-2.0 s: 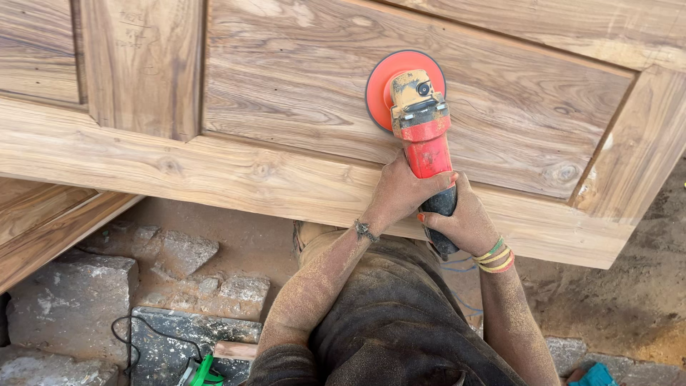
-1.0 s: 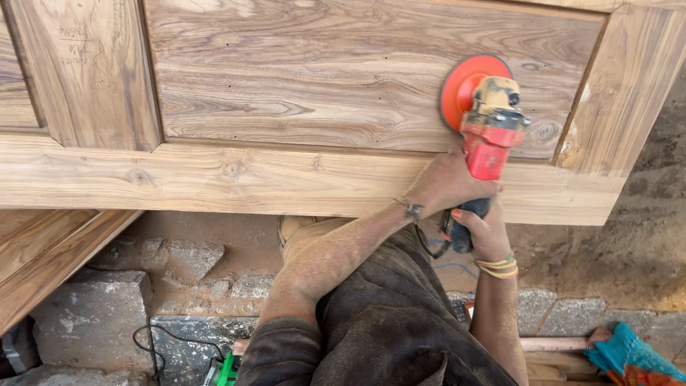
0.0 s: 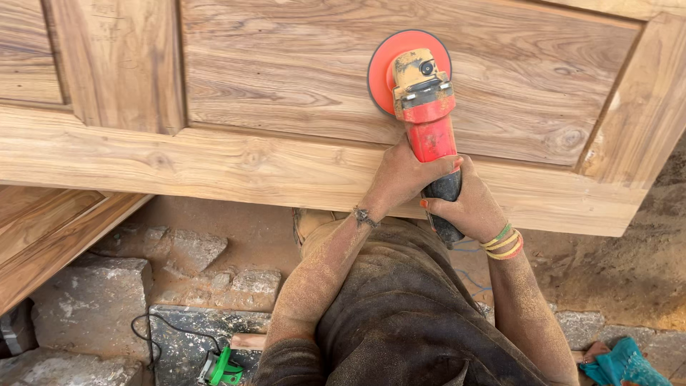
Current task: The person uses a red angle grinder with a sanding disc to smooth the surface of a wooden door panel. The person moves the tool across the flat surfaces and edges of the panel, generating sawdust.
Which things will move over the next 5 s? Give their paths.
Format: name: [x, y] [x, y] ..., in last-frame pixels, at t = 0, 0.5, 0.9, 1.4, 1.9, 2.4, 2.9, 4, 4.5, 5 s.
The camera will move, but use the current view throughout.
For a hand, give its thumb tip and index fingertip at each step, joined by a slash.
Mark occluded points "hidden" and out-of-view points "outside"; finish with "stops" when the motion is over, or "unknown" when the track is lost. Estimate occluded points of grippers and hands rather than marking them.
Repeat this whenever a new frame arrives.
red angle grinder with sanding disc: [427, 116] [576, 166] [351, 128] [464, 138] [599, 169] [350, 88] [315, 66] [232, 44] [330, 59] [454, 85]
left hand: [457, 164]/[438, 146] [582, 218]/[554, 193] [386, 170]/[372, 151] [494, 189]/[471, 160] [600, 222]/[568, 198] [381, 130]/[354, 119] [350, 109]/[346, 100] [275, 81]/[253, 72] [367, 104]/[345, 86] [489, 134]/[451, 107]
right hand: [426, 203]/[446, 165] [531, 232]/[532, 216] [368, 212]/[377, 175] [463, 225]/[475, 192] [553, 232]/[552, 215] [358, 178]/[366, 138] [340, 160]/[349, 111] [268, 136]/[271, 73] [344, 153]/[359, 92] [449, 173]/[467, 123]

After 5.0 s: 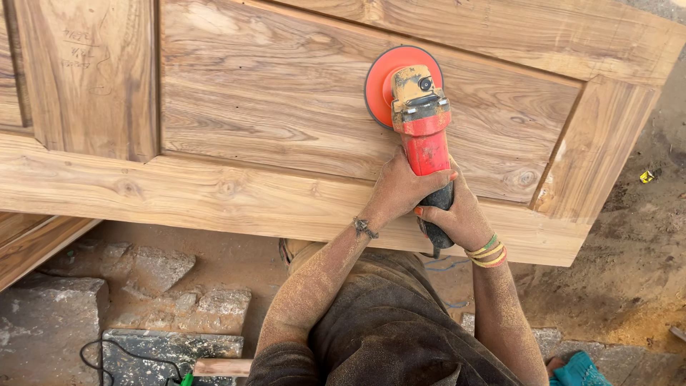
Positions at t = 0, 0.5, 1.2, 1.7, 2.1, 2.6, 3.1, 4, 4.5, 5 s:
red angle grinder with sanding disc: [423, 129] [548, 163] [412, 153] [261, 192] [256, 207] [207, 205] [139, 140] [229, 53] [239, 43] [229, 58]
left hand: [454, 177]/[421, 147] [562, 213]/[544, 186] [432, 203]/[416, 187] [314, 215]/[297, 195] [303, 229]/[282, 203] [259, 225]/[233, 200] [192, 168]/[175, 145] [266, 101]/[251, 88] [272, 99]/[266, 94] [271, 102]/[252, 81]
right hand: [418, 209]/[435, 162] [519, 231]/[527, 210] [395, 229]/[396, 213] [314, 260]/[307, 191] [309, 268]/[299, 203] [268, 266]/[251, 206] [191, 226]/[188, 151] [224, 152]/[251, 88] [238, 146]/[261, 88] [250, 156]/[266, 79]

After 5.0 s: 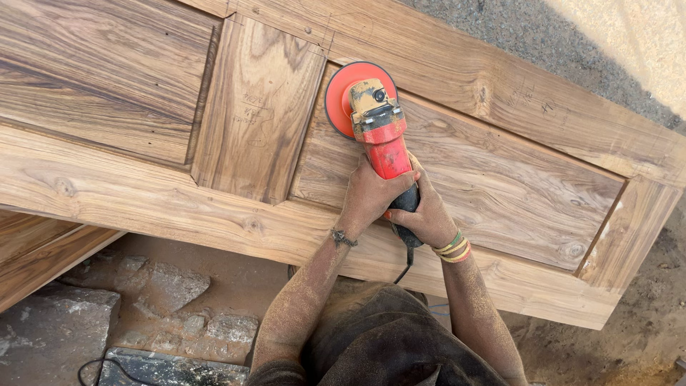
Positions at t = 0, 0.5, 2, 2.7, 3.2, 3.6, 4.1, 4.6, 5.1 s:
red angle grinder with sanding disc: [382, 134] [482, 171] [536, 193] [408, 168] [608, 224] [606, 263] [611, 238] [610, 236] [462, 186]
left hand: [416, 175]/[388, 151] [511, 212]/[480, 186] [553, 237]/[526, 214] [436, 202]/[419, 183] [623, 267]/[591, 249] [622, 306]/[596, 282] [627, 280]/[597, 260] [622, 280]/[585, 256] [491, 229]/[467, 208]
right hand: [388, 215]/[406, 153] [478, 244]/[501, 186] [514, 256]/[527, 227] [422, 243]/[436, 181] [590, 283]/[602, 251] [581, 315]/[590, 294] [593, 294]/[601, 269] [584, 289]/[594, 270] [462, 257]/[468, 212]

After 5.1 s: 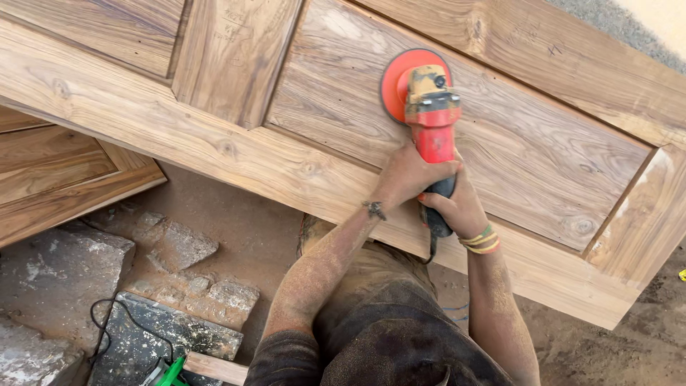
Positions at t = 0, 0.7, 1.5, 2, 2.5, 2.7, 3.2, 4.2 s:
red angle grinder with sanding disc: [432, 121] [478, 178] [684, 237] outside outside outside outside outside
left hand: [457, 166]/[438, 149] [504, 220]/[478, 193] [681, 283]/[644, 261] outside/[667, 224] outside outside outside outside
right hand: [427, 199]/[442, 157] [478, 253]/[499, 198] [617, 272]/[671, 258] [654, 250]/outside [667, 251]/outside outside outside [680, 264]/outside

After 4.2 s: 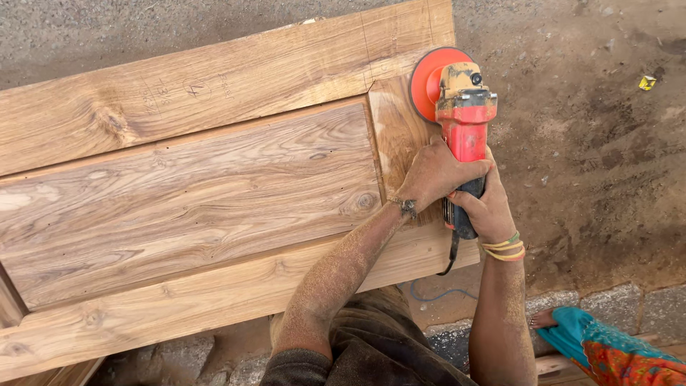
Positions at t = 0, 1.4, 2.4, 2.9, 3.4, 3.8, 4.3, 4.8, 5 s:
red angle grinder with sanding disc: [464, 118] [326, 133] [433, 286] [455, 298] [410, 138] [389, 179] [389, 155] [397, 230] [397, 255]
left hand: [487, 165]/[464, 160] [363, 172]/[346, 156] [434, 338]/[420, 307] [445, 350]/[428, 294] [421, 188]/[398, 166] [397, 231]/[385, 208] [403, 205]/[384, 180] [405, 279]/[392, 248] [407, 304]/[386, 267]
right hand: [453, 195]/[474, 148] [344, 211]/[359, 146] [399, 341]/[419, 323] [397, 354]/[430, 323] [371, 211]/[400, 179] [358, 250]/[385, 216] [358, 230]/[392, 192] [365, 298]/[395, 260] [366, 323]/[395, 286]

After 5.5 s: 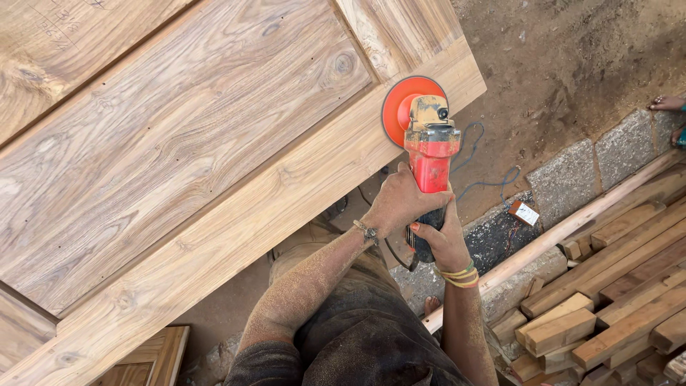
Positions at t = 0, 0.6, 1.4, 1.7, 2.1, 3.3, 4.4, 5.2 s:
red angle grinder with sanding disc: [431, 152] outside [452, 121] [425, 78] [362, 3] outside [457, 122] outside
left hand: [448, 197]/[416, 174] outside [469, 166]/[439, 144] [444, 126]/[415, 106] [394, 51]/[376, 50] outside [478, 167]/[442, 144] outside
right hand: [414, 224]/[433, 183] [347, 36]/outside [434, 193]/[450, 158] [407, 154]/[420, 125] [364, 96]/[381, 56] [366, 20]/outside [441, 194]/[453, 166] [398, 30]/outside

